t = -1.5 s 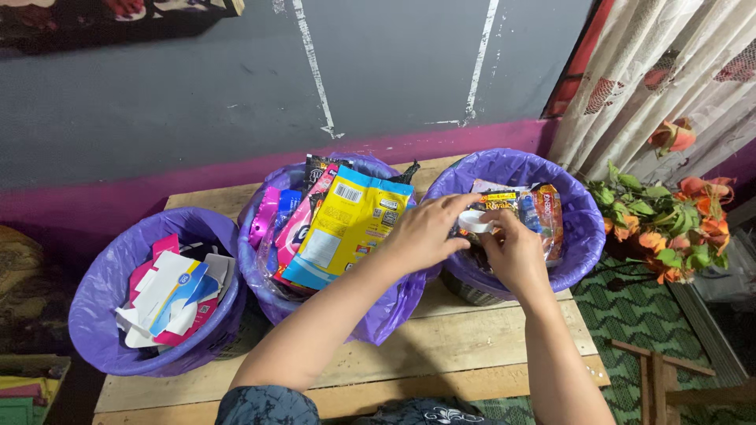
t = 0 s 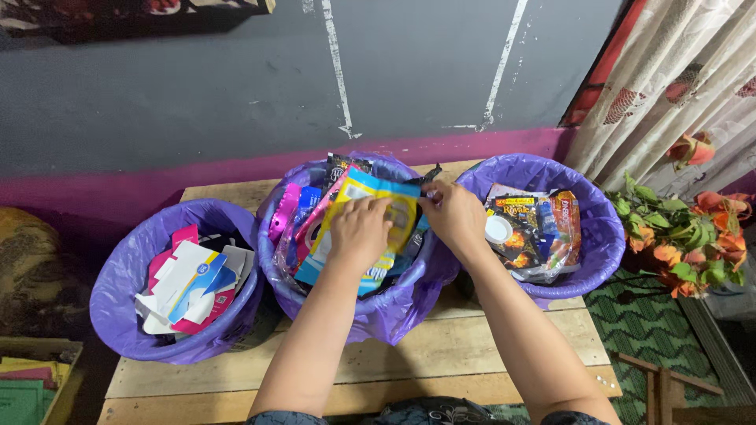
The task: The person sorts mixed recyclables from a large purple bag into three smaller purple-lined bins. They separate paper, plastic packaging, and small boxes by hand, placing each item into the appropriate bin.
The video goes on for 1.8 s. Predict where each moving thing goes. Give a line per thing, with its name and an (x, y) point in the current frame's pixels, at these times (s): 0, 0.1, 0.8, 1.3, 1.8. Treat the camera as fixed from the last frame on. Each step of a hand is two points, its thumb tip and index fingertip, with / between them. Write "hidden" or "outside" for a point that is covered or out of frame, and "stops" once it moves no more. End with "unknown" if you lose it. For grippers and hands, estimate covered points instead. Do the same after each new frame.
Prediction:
yellow and blue plastic pouch: (366, 230) (365, 230) (366, 234) (482, 183) (515, 209)
left hand: (389, 222)/(386, 200) (387, 220)/(386, 199) (386, 213)/(388, 196) (436, 224)/(449, 218) (512, 259)/(495, 244)
right hand: (421, 203)/(428, 190) (417, 205)/(426, 190) (411, 195)/(413, 189) (549, 168)/(556, 164) (541, 218)/(544, 201)

